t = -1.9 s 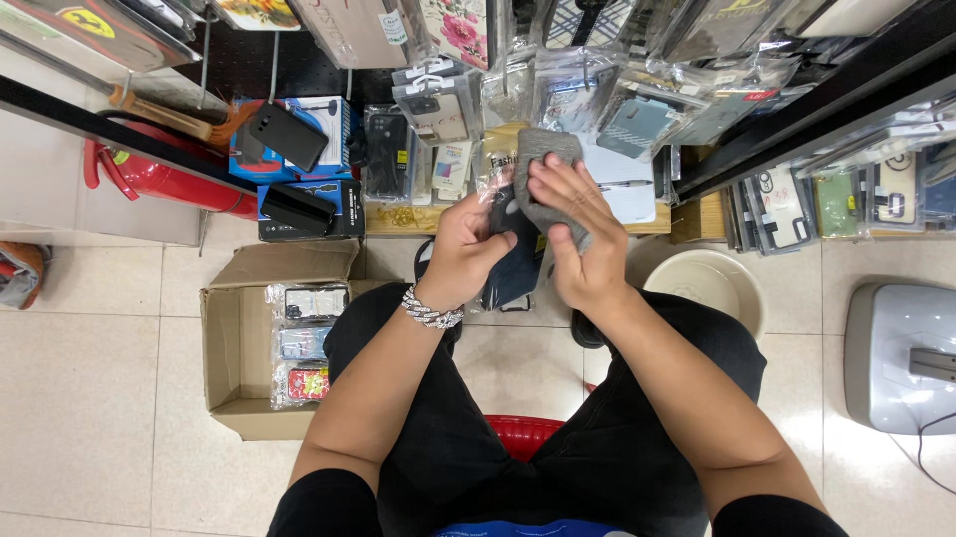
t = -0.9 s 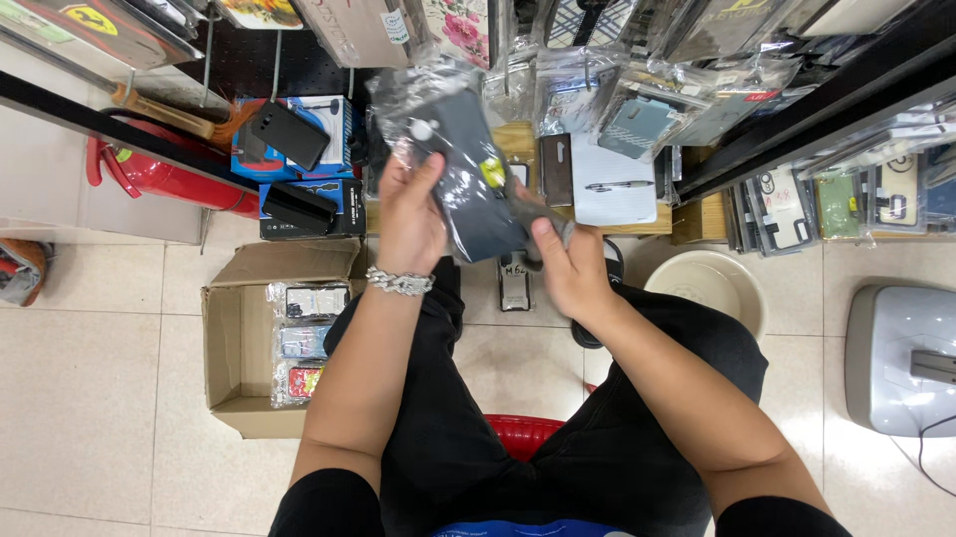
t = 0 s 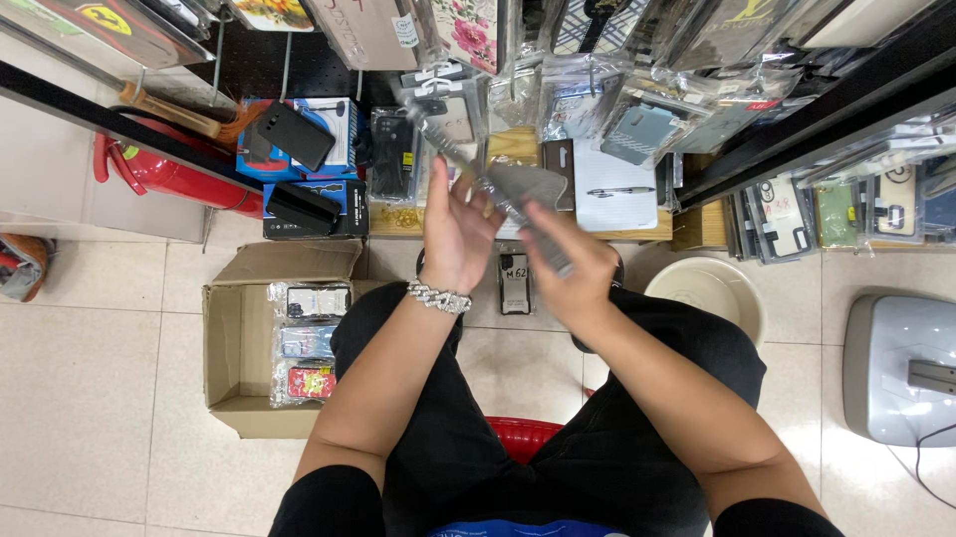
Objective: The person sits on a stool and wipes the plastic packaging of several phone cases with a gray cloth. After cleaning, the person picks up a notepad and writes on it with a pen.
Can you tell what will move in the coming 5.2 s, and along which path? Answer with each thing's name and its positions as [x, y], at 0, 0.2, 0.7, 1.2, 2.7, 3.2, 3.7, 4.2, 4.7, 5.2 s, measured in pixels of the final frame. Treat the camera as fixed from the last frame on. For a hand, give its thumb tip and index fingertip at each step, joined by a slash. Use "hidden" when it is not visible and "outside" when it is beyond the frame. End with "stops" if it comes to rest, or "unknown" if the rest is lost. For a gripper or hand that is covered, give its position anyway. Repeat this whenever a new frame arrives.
gray cloth: [532, 191] [502, 226] [554, 186] [599, 182] [547, 221] [556, 188] [618, 180] [519, 220] [605, 177] [561, 220]
dark blue phone case in plastic bag: [478, 176] [457, 163] [536, 193] [522, 192] [443, 163] [496, 192] [539, 214] [465, 165] [547, 215] [449, 146]
left hand: [442, 164]/[464, 157] [410, 170]/[476, 146] [492, 218]/[540, 200] [509, 212]/[524, 175] [430, 193]/[426, 144] [491, 214]/[489, 170] [526, 232]/[532, 184] [467, 184]/[456, 145] [533, 229]/[538, 189] [437, 158]/[433, 141]
right hand: [521, 238]/[526, 214] [473, 325]/[456, 263] [517, 269]/[510, 204] [592, 234]/[572, 171] [552, 299]/[533, 229] [542, 249]/[542, 178] [634, 138]/[633, 135] [519, 259]/[512, 208] [629, 181]/[610, 135] [594, 187]/[580, 175]

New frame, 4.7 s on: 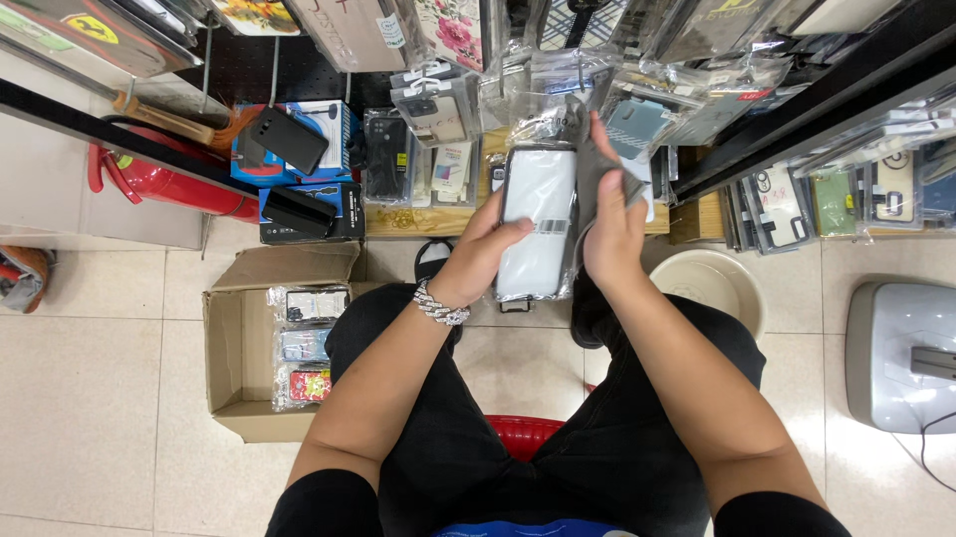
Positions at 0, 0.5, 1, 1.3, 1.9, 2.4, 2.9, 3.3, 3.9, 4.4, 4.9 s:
gray cloth: [593, 172] [549, 216] [525, 211] [562, 186] [499, 241] [559, 206] [495, 240] [566, 188] [532, 185] [554, 211] [510, 210]
dark blue phone case in plastic bag: [538, 212] [438, 145] [416, 177] [447, 191] [380, 170] [451, 193] [389, 178] [467, 195] [454, 155] [476, 165] [453, 153]
left hand: [524, 226]/[528, 186] [425, 157]/[422, 141] [482, 201]/[466, 186] [519, 195]/[510, 195] [453, 174]/[434, 167] [519, 199]/[495, 187] [467, 173]/[434, 167] [527, 204]/[507, 197] [509, 202]/[505, 185] [514, 204]/[505, 183] [492, 188]/[473, 157]
right hand: [617, 175]/[597, 129] [580, 181]/[568, 171] [523, 244]/[515, 202] [573, 203]/[562, 156] [517, 227]/[496, 227] [554, 186]/[540, 176] [515, 231]/[486, 244] [589, 165]/[582, 178] [542, 222]/[525, 181] [554, 185]/[531, 189] [512, 243]/[501, 197]

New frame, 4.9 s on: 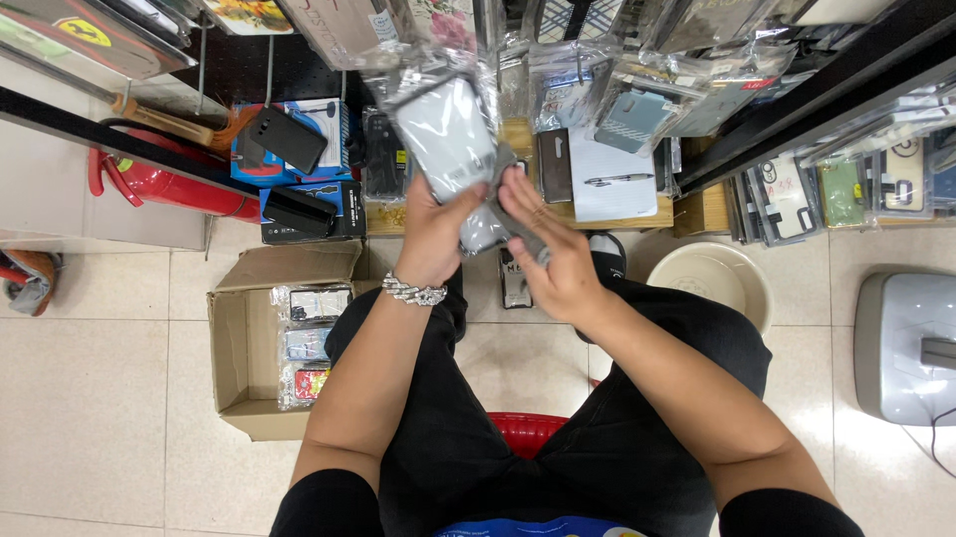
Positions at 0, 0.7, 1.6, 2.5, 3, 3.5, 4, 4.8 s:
gray cloth: [511, 209] [610, 167] [571, 178] [519, 220] [573, 206] [514, 202] [524, 198] [530, 183]
dark blue phone case in plastic bag: [453, 152] [538, 202] [506, 202] [500, 199] [531, 232] [503, 234] [509, 245] [515, 251]
left hand: [492, 187]/[472, 155] [543, 246]/[546, 208] [482, 199]/[542, 185] [497, 195]/[482, 144] [561, 248]/[538, 164] [516, 223]/[520, 222] [509, 245]/[527, 235] [525, 233]/[536, 198]
right hand: [513, 242]/[501, 196] [639, 162]/[617, 118] [589, 173]/[571, 138] [513, 263]/[500, 209] [609, 216]/[570, 165] [510, 261]/[494, 217] [507, 254]/[494, 209] [526, 233]/[512, 194]

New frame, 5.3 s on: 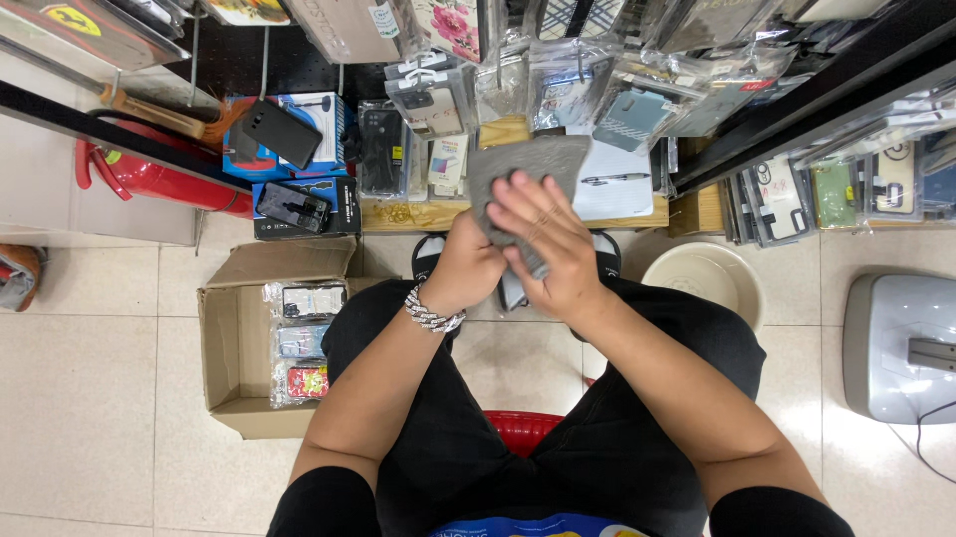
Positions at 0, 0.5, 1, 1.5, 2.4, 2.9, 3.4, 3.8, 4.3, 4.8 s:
gray cloth: [523, 182] [567, 174] [552, 190] [553, 204] [523, 203] [576, 194] [534, 179] [536, 202] [553, 177] [534, 191]
dark blue phone case in plastic bag: [511, 257] [524, 244] [511, 267] [513, 276] [505, 261] [501, 247] [519, 262] [506, 278] [522, 265] [519, 261]
left hand: [514, 247]/[535, 222] [521, 232]/[539, 176] [524, 258]/[547, 231] [532, 274]/[561, 264] [528, 239]/[527, 174] [500, 235]/[496, 154] [525, 243]/[527, 180] [533, 269]/[539, 214] [533, 256]/[534, 178] [524, 251]/[519, 168]
right hand: [502, 259]/[488, 216] [591, 174]/[579, 145] [516, 266]/[500, 208] [521, 265]/[500, 212] [504, 266]/[493, 228] [594, 187]/[572, 223] [524, 253]/[504, 189] [497, 294]/[469, 233] [570, 197]/[561, 157] [536, 233]/[523, 174]

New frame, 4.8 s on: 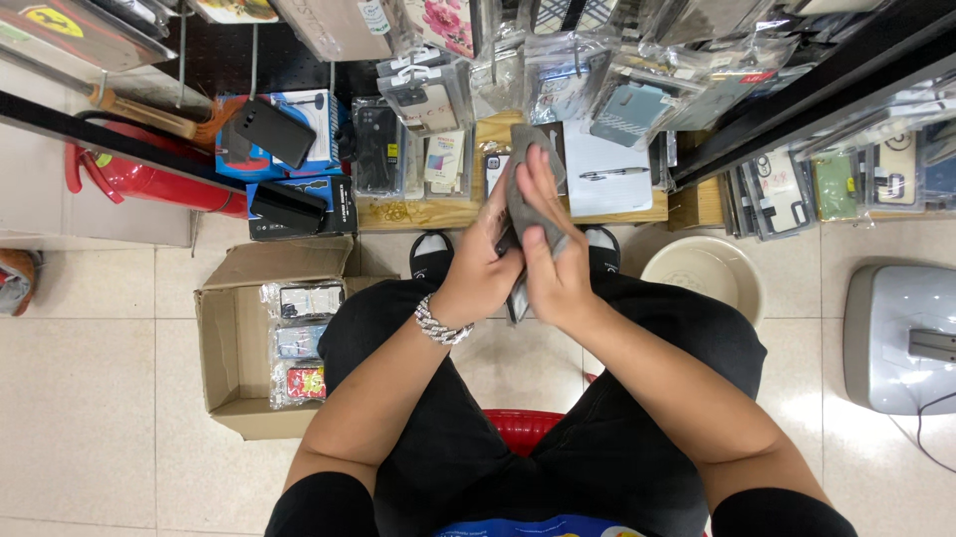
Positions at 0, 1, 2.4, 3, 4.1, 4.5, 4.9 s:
gray cloth: [530, 191] [551, 178] [520, 177] [578, 177] [558, 170] [522, 227] [537, 235]
dark blue phone case in plastic bag: [517, 261] [526, 262] [508, 271] [495, 240] [503, 230] [436, 190] [415, 174]
left hand: [522, 250]/[515, 166] [517, 264]/[521, 164] [517, 250]/[520, 192] [486, 230]/[480, 149] [482, 193]/[477, 165] [404, 149]/[401, 124] [366, 138]/[355, 115]
right hand: [534, 234]/[520, 173] [555, 212]/[544, 165] [514, 255]/[494, 207] [606, 176]/[578, 180] [574, 187]/[553, 149] [513, 227]/[491, 207] [529, 228]/[533, 258]

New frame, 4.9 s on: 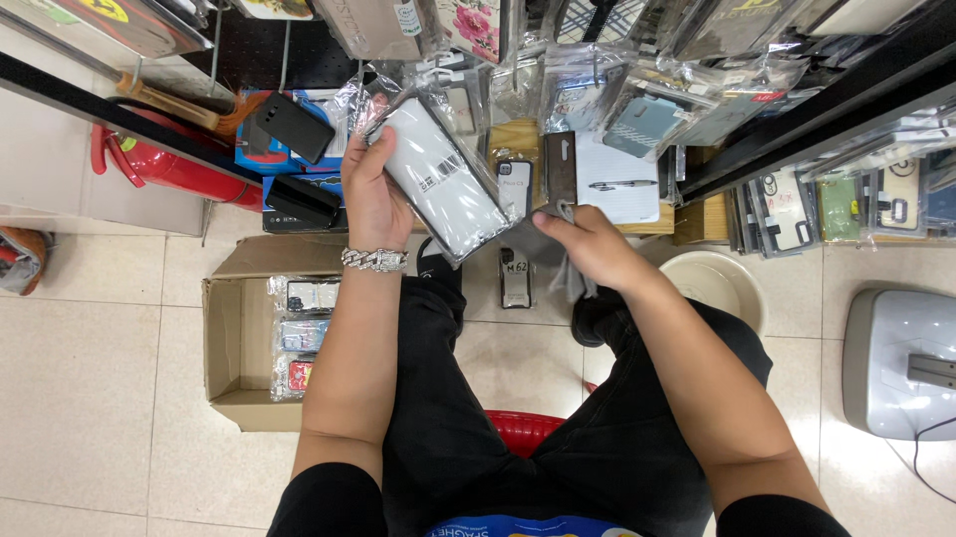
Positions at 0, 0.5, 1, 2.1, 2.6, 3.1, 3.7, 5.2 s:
gray cloth: [550, 239] [547, 229] [605, 197] [644, 174] [638, 172] [639, 173] [666, 153] [506, 242]
dark blue phone case in plastic bag: [436, 173] [467, 154] [476, 185] [521, 202] [520, 194] [520, 194] [520, 194] hidden
phone case labeled M62 in plastic bag: [515, 277] [515, 277] [515, 277] [515, 277] [517, 274] [523, 276] [596, 255] [485, 165]
left hand: [390, 136]/[380, 115] [437, 157]/[432, 136] [466, 185]/[500, 133] [509, 199]/[495, 177] [536, 311]/[534, 310] [542, 319]/[536, 308] [599, 306]/[570, 248] [449, 185]/[473, 164]
right hand: [542, 232]/[544, 262] [534, 231]/[528, 208] [627, 160]/[602, 149] [694, 141]/[655, 141] [683, 140]/[649, 148] [682, 142]/[652, 155] [740, 116]/[702, 117] [472, 324]/[455, 272]

